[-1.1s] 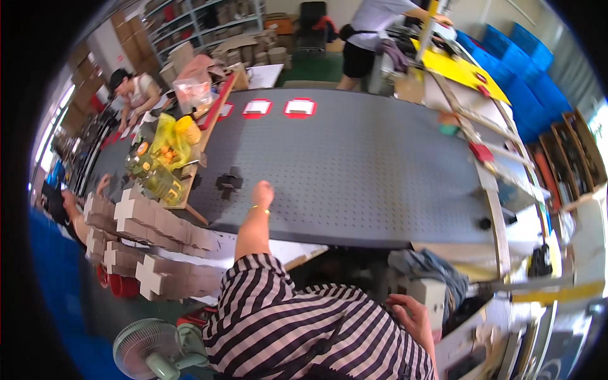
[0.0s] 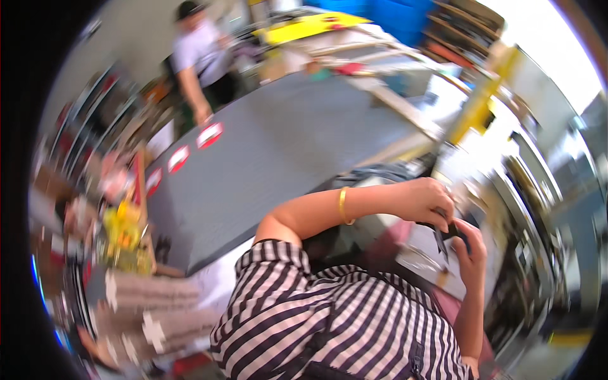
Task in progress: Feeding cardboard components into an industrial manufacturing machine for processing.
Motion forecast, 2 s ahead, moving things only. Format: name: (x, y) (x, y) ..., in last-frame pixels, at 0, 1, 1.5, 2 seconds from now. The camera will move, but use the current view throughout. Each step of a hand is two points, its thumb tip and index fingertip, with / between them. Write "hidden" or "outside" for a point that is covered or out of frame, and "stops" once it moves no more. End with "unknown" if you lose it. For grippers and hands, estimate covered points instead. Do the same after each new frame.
black cross-shaped cardboard piece: (444, 235) (568, 224) hidden hidden
left hand: (442, 232)/(444, 222) (563, 208)/(569, 194) (510, 220)/(518, 213) (218, 214)/(218, 215)
right hand: (456, 240)/(458, 223) (570, 221)/(575, 215) (493, 255)/(491, 248) (357, 231)/(351, 222)

